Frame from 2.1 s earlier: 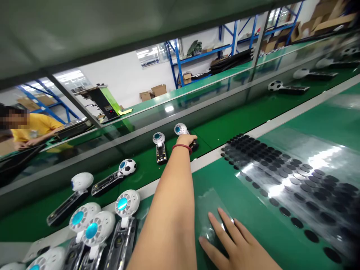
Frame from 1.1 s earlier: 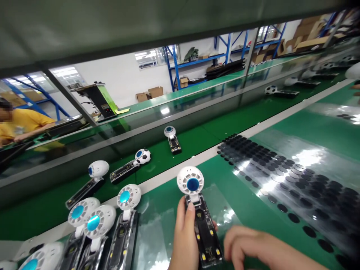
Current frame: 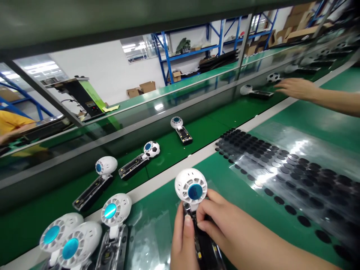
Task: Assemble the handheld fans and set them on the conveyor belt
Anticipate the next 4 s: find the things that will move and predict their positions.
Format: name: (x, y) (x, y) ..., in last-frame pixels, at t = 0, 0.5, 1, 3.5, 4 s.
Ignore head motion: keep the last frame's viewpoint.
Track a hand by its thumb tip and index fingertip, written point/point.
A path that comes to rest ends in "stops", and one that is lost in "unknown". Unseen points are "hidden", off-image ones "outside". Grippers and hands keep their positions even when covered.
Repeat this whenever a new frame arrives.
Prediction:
soccer-ball pattern handheld fan: (140, 160) (140, 160) (140, 160) (202, 193) (205, 197)
left hand: (183, 211)/(183, 201) (184, 210)/(184, 201) (181, 210)/(184, 202) (215, 199)/(202, 188) (223, 215)/(192, 189)

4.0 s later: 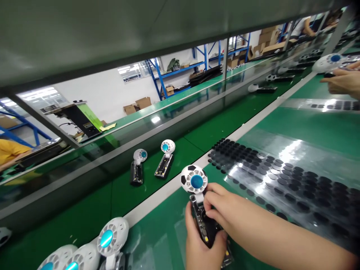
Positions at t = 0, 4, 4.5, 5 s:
soccer-ball pattern handheld fan: (202, 212) (139, 164) stops
soccer-ball pattern handheld fan: hidden (80, 200) (212, 215) (202, 216)
left hand: (219, 230)/(190, 204) (91, 194)/(92, 196) (211, 214)/(206, 215) (195, 213)/(195, 206)
right hand: (213, 209)/(212, 219) outside unknown

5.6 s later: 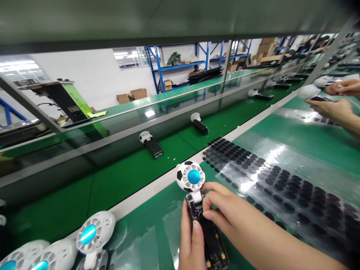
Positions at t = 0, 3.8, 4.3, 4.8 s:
soccer-ball pattern handheld fan: (200, 214) (138, 152) stops
white handheld fan: hidden (166, 191) (195, 212) (199, 210)
left hand: (192, 217)/(186, 202) (169, 181)/(168, 181) (185, 203)/(184, 194) (188, 210)/(187, 199)

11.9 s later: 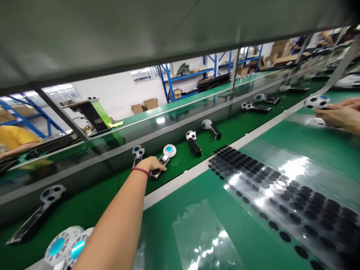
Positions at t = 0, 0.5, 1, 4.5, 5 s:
white handheld fan: (163, 161) (205, 210) (205, 214) (166, 155) (166, 155)
soccer-ball pattern handheld fan: (137, 157) (137, 157) (137, 157) (192, 227) (205, 236)
left hand: (163, 159)/(161, 160) (197, 201)/(205, 207) (197, 210)/(197, 204) (179, 188)/(195, 199) (197, 207)/(200, 203)

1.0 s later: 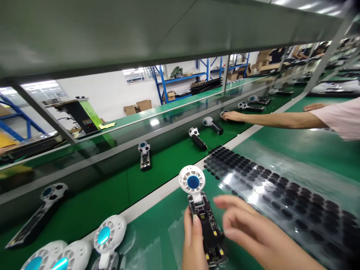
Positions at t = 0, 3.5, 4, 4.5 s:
white handheld fan: (202, 214) (161, 155) stops
soccer-ball pattern handheld fan: (145, 155) (191, 230) (204, 238) (202, 232)
left hand: (194, 211)/(194, 204) (176, 189)/(192, 199) (194, 208)/(197, 203) (192, 208)/(196, 202)

